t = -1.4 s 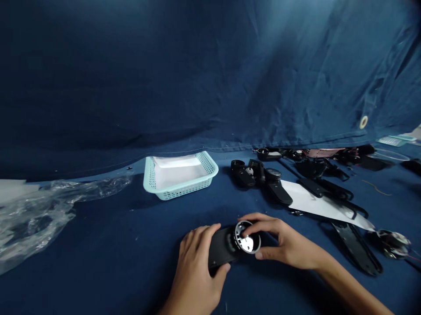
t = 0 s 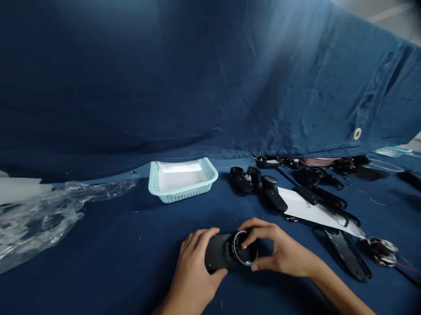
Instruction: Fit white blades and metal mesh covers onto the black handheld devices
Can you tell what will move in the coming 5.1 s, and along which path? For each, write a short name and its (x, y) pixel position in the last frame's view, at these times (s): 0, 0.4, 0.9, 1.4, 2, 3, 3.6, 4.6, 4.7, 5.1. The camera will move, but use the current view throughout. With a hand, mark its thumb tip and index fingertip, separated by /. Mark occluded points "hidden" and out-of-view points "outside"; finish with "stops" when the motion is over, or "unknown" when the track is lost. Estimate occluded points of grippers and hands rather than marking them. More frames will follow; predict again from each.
black handheld device: (228, 251) (223, 245) (222, 245) (225, 247) (224, 245) (220, 245) (222, 243) (220, 241) (220, 240) (222, 244)
left hand: (214, 265)/(220, 232) (210, 252)/(215, 231) (211, 256)/(215, 228) (214, 259)/(219, 232) (212, 254)/(218, 229) (210, 256)/(212, 228) (208, 256)/(216, 229) (211, 254)/(215, 227) (212, 254)/(216, 227) (216, 257)/(218, 231)
right hand: (252, 272)/(244, 249) (250, 253)/(238, 242) (249, 254)/(237, 241) (249, 262)/(238, 245) (249, 253)/(237, 240) (246, 255)/(233, 241) (246, 257)/(232, 243) (244, 252)/(235, 239) (243, 252)/(235, 238) (244, 260)/(236, 241)

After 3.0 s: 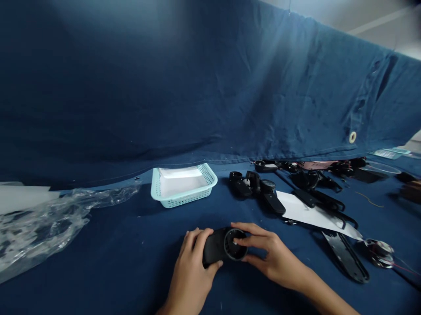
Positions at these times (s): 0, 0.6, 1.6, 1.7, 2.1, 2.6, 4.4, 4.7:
black handheld device: (220, 247) (222, 246) (220, 243) (220, 243) (222, 246) (224, 245) (227, 245) (230, 246)
left hand: (211, 258)/(212, 231) (209, 258)/(216, 232) (212, 256)/(215, 230) (213, 256)/(216, 230) (217, 260)/(218, 233) (222, 260)/(220, 233) unknown
right hand: (244, 256)/(232, 243) (244, 258)/(232, 245) (243, 254)/(234, 241) (242, 253)/(234, 240) (243, 261)/(235, 243) (243, 260)/(236, 237) (234, 265)/(237, 224) (238, 259)/(241, 218)

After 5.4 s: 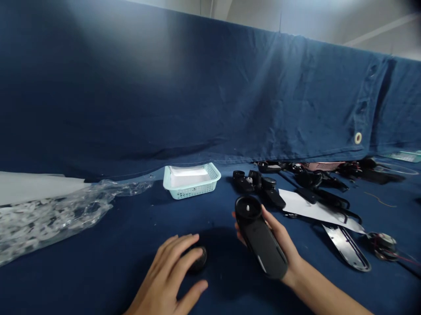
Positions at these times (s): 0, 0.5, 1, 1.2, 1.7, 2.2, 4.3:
black handheld device: (261, 238) (253, 245) (251, 250) (251, 248) (246, 246) (244, 249) (249, 239)
round metal mesh cover: (197, 259) (191, 259) (190, 266) (186, 263) (182, 255) (187, 246) (178, 239)
left hand: (196, 279)/(201, 250) (194, 275)/(203, 243) (201, 292)/(199, 252) (195, 280)/(194, 253) (190, 266)/(194, 240) (191, 263)/(196, 234) (85, 198)/(80, 195)
right hand: (255, 208)/(240, 213) (250, 218)/(232, 224) (249, 219)/(232, 222) (252, 222)/(238, 210) (252, 229)/(238, 210) (247, 231)/(236, 214) (244, 219)/(234, 222)

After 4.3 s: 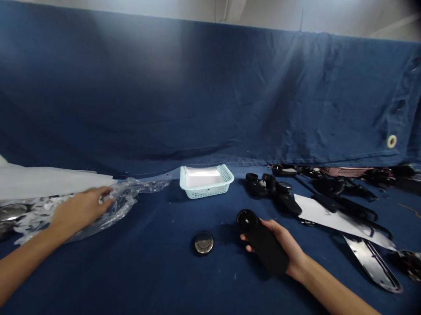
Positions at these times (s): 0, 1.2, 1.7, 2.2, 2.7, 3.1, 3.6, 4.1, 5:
black handheld device: (262, 242) (260, 248) (261, 248) (257, 249) stops
white plastic blade: (103, 199) (240, 228) (238, 228) (232, 228) (229, 226) (233, 223) (234, 221) (234, 220) (235, 225)
left hand: (118, 194)/(113, 190) (228, 238)/(240, 229) (230, 237)/(240, 227) (227, 234)/(234, 228) (227, 229)/(231, 229) (232, 232)/(235, 220) (232, 230)/(239, 221) (233, 230)/(239, 224) (227, 232)/(239, 226)
right hand: (258, 222)/(248, 224) (257, 226)/(245, 216) (256, 226)/(244, 216) (252, 230)/(244, 216) stops

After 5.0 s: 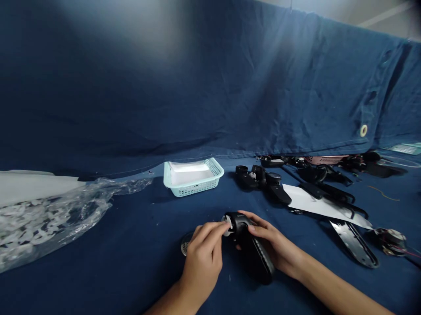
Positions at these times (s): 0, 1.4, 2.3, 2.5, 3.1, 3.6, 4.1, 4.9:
black handheld device: (253, 248) (257, 251) (262, 251) (262, 250) (261, 254) (261, 249) stops
white plastic blade: (228, 225) (229, 234) (232, 236) (233, 236) (232, 234) (233, 229) stops
left hand: (219, 234)/(233, 226) (223, 237)/(230, 239) (222, 241)/(232, 237) (224, 240)/(231, 234) (223, 237)/(233, 235) (226, 238)/(230, 234) (233, 249)/(240, 234) (234, 242)/(231, 223)
right hand: (247, 228)/(240, 213) (249, 226)/(238, 217) (251, 222)/(237, 220) (250, 223)/(238, 220) (250, 227)/(238, 223) (252, 222)/(241, 216) (254, 219)/(242, 214) (254, 219)/(241, 216)

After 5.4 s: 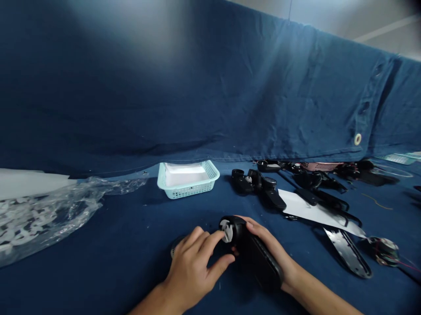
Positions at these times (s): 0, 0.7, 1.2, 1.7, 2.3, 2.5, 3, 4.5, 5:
black handheld device: (253, 253) (254, 251) (254, 251) (254, 241) (254, 241) (251, 241) (253, 247) (252, 259) (251, 262)
round metal mesh cover: (176, 249) hidden hidden (183, 247) (194, 236) (204, 239) (208, 249) (212, 258) (211, 260)
white plastic blade: (226, 231) (227, 229) (227, 229) (234, 217) (231, 217) (231, 217) (236, 217) (232, 230) (229, 234)
left hand: (229, 254)/(225, 235) (222, 247)/(221, 231) (222, 248)/(222, 230) (192, 261)/(204, 227) (195, 256)/(206, 225) (207, 252)/(217, 231) (223, 244)/(224, 215) (229, 258)/(221, 221) (228, 255)/(225, 225)
right hand: (247, 222)/(235, 218) (247, 222)/(233, 219) (247, 222)/(234, 219) (250, 216)/(237, 226) (249, 217)/(234, 228) (249, 216)/(234, 219) (250, 221)/(234, 228) stops

